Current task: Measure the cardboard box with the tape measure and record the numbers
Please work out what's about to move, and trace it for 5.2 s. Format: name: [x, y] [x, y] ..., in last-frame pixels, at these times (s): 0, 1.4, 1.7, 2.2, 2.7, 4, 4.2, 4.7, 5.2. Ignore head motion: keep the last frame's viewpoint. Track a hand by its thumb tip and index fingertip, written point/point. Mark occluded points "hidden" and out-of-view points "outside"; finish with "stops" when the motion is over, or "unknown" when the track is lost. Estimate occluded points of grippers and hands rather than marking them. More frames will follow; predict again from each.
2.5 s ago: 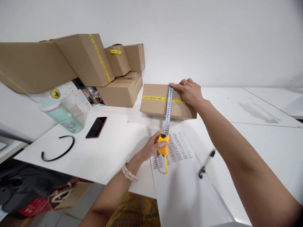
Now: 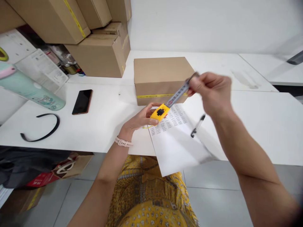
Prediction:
cardboard box with yellow tape: [162, 79] [162, 79] [162, 79] [162, 79] [162, 79] [163, 79] [162, 79] [162, 79] [148, 81]
yellow tape measure: [160, 113] [151, 70] stops
black and clear pen: [198, 125] [201, 125] [212, 136] [162, 124] [161, 126] [202, 78] [204, 78] [204, 83] [191, 90]
left hand: [160, 124]/[163, 107] [159, 138]/[157, 119] [159, 138]/[160, 118] [161, 132]/[157, 114] [161, 132]/[157, 113] [159, 126]/[152, 110] [157, 125]/[149, 110] [156, 122]/[150, 113] [156, 120]/[152, 113]
right hand: [191, 77]/[193, 87] [198, 119]/[198, 121] [209, 133]/[207, 126] [170, 125]/[160, 120] [166, 118]/[161, 119] [189, 73]/[190, 79] [190, 75]/[192, 80] [191, 75]/[193, 82] [178, 85]/[183, 87]

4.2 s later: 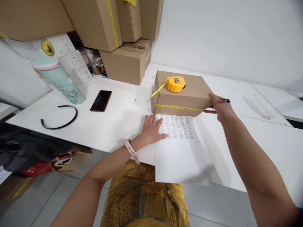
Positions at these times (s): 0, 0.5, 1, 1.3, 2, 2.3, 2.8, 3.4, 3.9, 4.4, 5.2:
cardboard box with yellow tape: [181, 94] [181, 94] [169, 93] [168, 95] [170, 95] [169, 95] [189, 109] [195, 107] stops
yellow tape measure: [176, 84] [176, 84] [176, 84] [176, 84] [126, 122] [123, 85] [152, 107] [188, 96] [191, 98] stops
black and clear pen: [223, 101] [223, 105] [212, 110] [210, 103] [211, 105] [210, 106] [242, 131] [217, 162] [223, 170] [205, 140] [207, 143]
sheet of paper with written numbers: [180, 148] [180, 148] [180, 148] [180, 148] [180, 148] [180, 148] [180, 148] [180, 148] [178, 155] [180, 161] [180, 161]
left hand: [169, 136]/[161, 120] [168, 133]/[162, 123] [167, 131]/[164, 123] [165, 133]/[165, 124] [128, 127]/[122, 116] [122, 84]/[128, 87] [153, 106]/[157, 104] [190, 99]/[188, 88] [171, 163]/[172, 151] [177, 167]/[178, 149] [176, 165]/[178, 149]
right hand: [208, 95]/[209, 99] [210, 96]/[210, 102] [197, 102]/[201, 105] [195, 98]/[201, 102] [194, 98]/[196, 104] [194, 97]/[195, 104] [229, 116]/[224, 123] [208, 152]/[205, 149] [201, 151]/[198, 149] [185, 134]/[188, 139] [183, 137]/[187, 142]

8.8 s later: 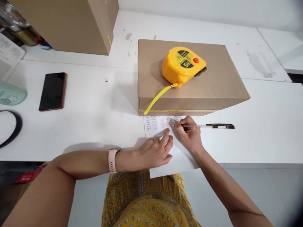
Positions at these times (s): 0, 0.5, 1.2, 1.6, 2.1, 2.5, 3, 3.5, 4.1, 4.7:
yellow tape measure: [183, 66] [183, 66] [183, 66] [183, 66] [183, 66] [183, 66] [190, 65] [259, 60] [230, 20] [95, 52]
black and clear pen: [205, 126] [204, 126] [205, 126] [206, 126] [227, 137] [215, 129] stops
left hand: [170, 154]/[168, 137] [170, 155]/[169, 137] [170, 154]/[169, 137] [170, 154]/[169, 137] [167, 149]/[168, 136] [169, 102]/[172, 82] [196, 82]/[188, 45] unknown
right hand: [176, 123]/[181, 129] [176, 123]/[181, 128] [177, 122]/[182, 127] [177, 122]/[183, 127] [223, 127]/[218, 122] [228, 126]/[228, 113] [241, 125]/[235, 116] unknown

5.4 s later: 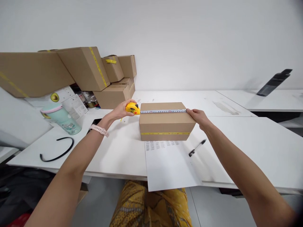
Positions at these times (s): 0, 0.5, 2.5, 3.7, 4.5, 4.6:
cardboard box with yellow tape: [167, 121] [167, 121] [167, 121] [165, 114] stops
yellow tape measure: [133, 109] [132, 109] [176, 149] [158, 149] [169, 168] [169, 168]
left hand: [136, 115]/[136, 105] [134, 116]/[136, 106] [182, 149]/[174, 140] [162, 160]/[158, 139] [173, 181]/[167, 158] [173, 181]/[167, 158]
right hand: [185, 109]/[188, 114] [185, 110]/[189, 115] [164, 100]/[165, 102] [177, 99]/[174, 101] [175, 98]/[167, 97] [175, 98]/[167, 97]

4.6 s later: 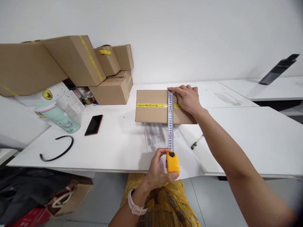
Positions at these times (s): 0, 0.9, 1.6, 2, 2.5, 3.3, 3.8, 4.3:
cardboard box with yellow tape: [166, 107] [166, 119] [163, 109] stops
yellow tape measure: [172, 163] [169, 178] [172, 191] [175, 196] [167, 189] [150, 100] stops
black and clear pen: [196, 143] [196, 143] [196, 143] [196, 143] [196, 143] [211, 144] [200, 141] [187, 131]
left hand: [177, 175]/[170, 153] [175, 199]/[168, 167] [177, 214]/[175, 177] [178, 225]/[171, 183] [163, 213]/[159, 174] [157, 115]/[159, 109] [167, 161]/[174, 146] [167, 163]/[174, 146]
right hand: [177, 90]/[167, 89] [174, 109]/[174, 103] [207, 106]/[192, 105] [199, 152]/[198, 149] [189, 168]/[180, 161] [212, 138]/[206, 135] [194, 132]/[183, 135] [171, 134]/[177, 137]

